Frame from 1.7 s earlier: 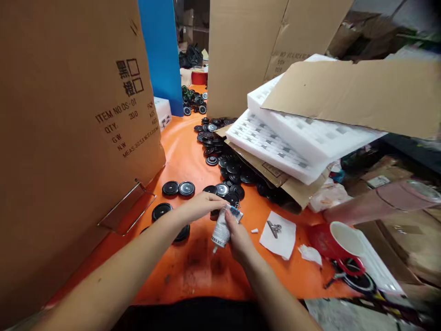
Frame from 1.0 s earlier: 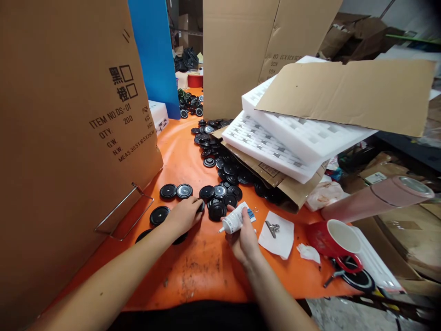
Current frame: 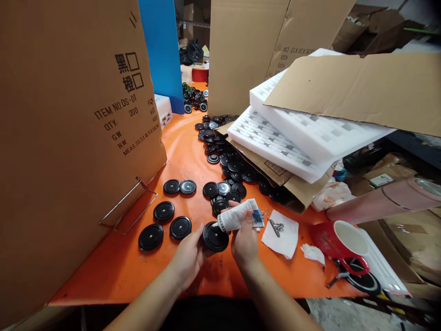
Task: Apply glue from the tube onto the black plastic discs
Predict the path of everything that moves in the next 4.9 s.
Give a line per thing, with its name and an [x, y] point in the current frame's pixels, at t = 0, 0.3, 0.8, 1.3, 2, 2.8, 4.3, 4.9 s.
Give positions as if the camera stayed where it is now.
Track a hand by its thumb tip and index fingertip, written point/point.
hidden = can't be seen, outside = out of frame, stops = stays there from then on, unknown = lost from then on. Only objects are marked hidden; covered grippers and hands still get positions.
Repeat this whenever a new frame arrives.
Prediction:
white glue tube: [238, 216] [235, 217] [230, 228] [236, 228] [239, 224] [238, 222] [254, 213] [257, 214]
black plastic disc: [216, 237] [215, 238] [214, 236] [213, 236] [213, 234] [215, 232] [192, 207] [189, 206]
left hand: [206, 224]/[216, 224] [206, 225]/[215, 225] [205, 227]/[214, 229] [205, 228]/[213, 222] [202, 224]/[209, 222] [205, 225]/[213, 222] [190, 201]/[194, 197] [226, 216]/[231, 204]
right hand: [248, 209]/[231, 203] [244, 211]/[228, 205] [228, 230]/[223, 216] [224, 226]/[221, 224] [230, 220]/[227, 218] [230, 217]/[227, 214] [249, 207]/[246, 207] unknown

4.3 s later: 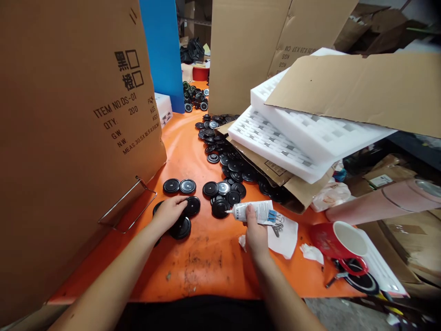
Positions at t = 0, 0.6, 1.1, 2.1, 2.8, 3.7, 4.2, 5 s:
white glue tube: [254, 212] [257, 214] [259, 215] [240, 215] [242, 218] [244, 217] [247, 214] [263, 211]
black plastic disc: [220, 209] [224, 207] [220, 206] [217, 227] [220, 227] [222, 226] [221, 226] [181, 172]
left hand: [190, 200]/[194, 196] [226, 215]/[231, 204] [225, 211]/[223, 198] [208, 215]/[218, 215] [212, 222]/[219, 218] [215, 225]/[220, 218] [216, 224]/[217, 214] [183, 165]/[182, 164]

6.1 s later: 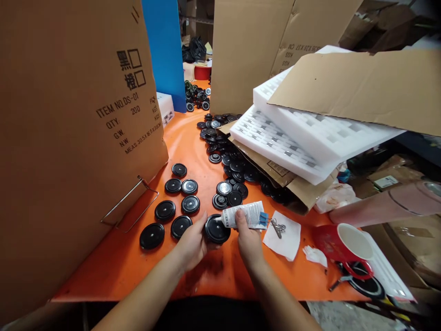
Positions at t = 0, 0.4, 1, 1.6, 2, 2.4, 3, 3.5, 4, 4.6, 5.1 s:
white glue tube: [243, 216] [241, 218] [243, 220] [244, 222] [246, 219] [247, 217] [242, 220] [262, 212] [264, 211] [248, 211] [246, 216]
black plastic disc: [217, 229] [216, 232] [218, 230] [219, 230] [221, 229] [221, 230] [213, 220] [196, 172] stops
black plastic disc: [220, 201] [220, 201] [220, 201] [220, 201] [220, 201] [220, 201] [220, 201] [220, 201] [222, 203] [222, 222] [223, 226]
left hand: [209, 213]/[222, 221] [209, 214]/[222, 224] [209, 219]/[220, 220] [211, 222]/[219, 219] [212, 222]/[221, 218] [215, 225]/[219, 218] [212, 220]/[211, 208] [197, 165]/[199, 165] [228, 213]/[230, 204] [212, 209]/[222, 212] [213, 215]/[223, 217]
right hand: [239, 209]/[235, 208] [234, 212]/[231, 209] [234, 217]/[228, 212] [235, 217]/[230, 213] [238, 213]/[234, 209] [240, 211]/[235, 209] [234, 216]/[232, 220] [260, 205]/[254, 213] [264, 203]/[258, 212] [246, 204]/[239, 210] [239, 210]/[235, 206]

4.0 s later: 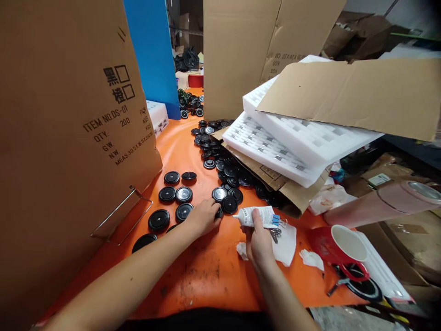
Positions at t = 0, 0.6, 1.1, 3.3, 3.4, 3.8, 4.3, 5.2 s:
white glue tube: [257, 217] [241, 217] [240, 222] [250, 218] [256, 217] [264, 218] [256, 220] [240, 225]
black plastic disc: [217, 210] [216, 229] [217, 234] [209, 210] [205, 194] [200, 188] stops
black plastic disc: [219, 194] [219, 194] [219, 194] [219, 194] [219, 194] [222, 193] [221, 223] [218, 236]
left hand: [222, 219]/[225, 210] [206, 217]/[216, 219] [206, 223]/[217, 225] [204, 206]/[209, 199] [202, 190]/[205, 185] [224, 197]/[223, 186] [218, 209]/[227, 217] [209, 223]/[218, 232]
right hand: [257, 209]/[252, 218] [239, 211]/[232, 217] [232, 217]/[229, 212] [243, 212]/[240, 214] [253, 210]/[250, 210] [260, 211]/[254, 216] unknown

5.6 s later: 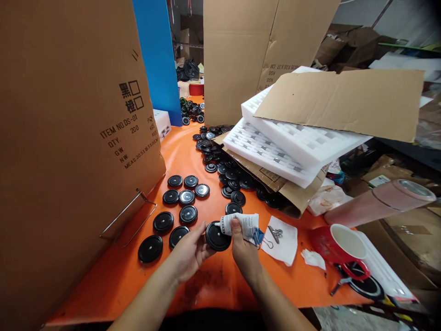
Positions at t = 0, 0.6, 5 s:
white glue tube: [240, 226] [239, 229] [238, 202]
black plastic disc: [218, 236] [218, 240] [202, 206]
black plastic disc: [234, 210] [234, 210] [201, 224]
left hand: [208, 224]/[217, 228] [209, 232]/[217, 230] [187, 208]/[206, 213]
right hand: [232, 221]/[229, 220] [231, 224]/[225, 225] [230, 199]/[227, 205]

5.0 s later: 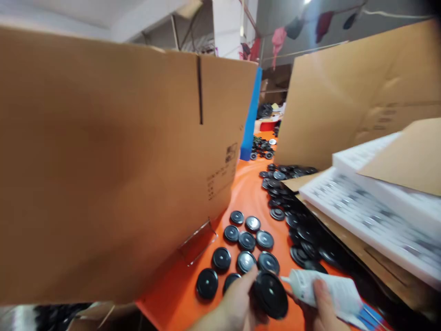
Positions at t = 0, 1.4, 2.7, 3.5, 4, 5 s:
white glue tube: [324, 291] [306, 317] [312, 318] [326, 320] outside outside
black plastic disc: [269, 295] [271, 317] [273, 318] [236, 267] [220, 243] [221, 244]
black plastic disc: [315, 268] [315, 268] [315, 268] [315, 268] [315, 268] [294, 322]
left hand: [254, 262]/[274, 281] [258, 290]/[269, 294] [267, 306]/[276, 303] [230, 262]/[233, 254] [222, 242]/[221, 232] [280, 292]/[297, 303]
right hand: [311, 281]/[303, 284] [293, 300]/[289, 295] [298, 304]/[297, 300] [312, 304]/[309, 305] [356, 324]/[348, 325] [340, 327]/[327, 323]

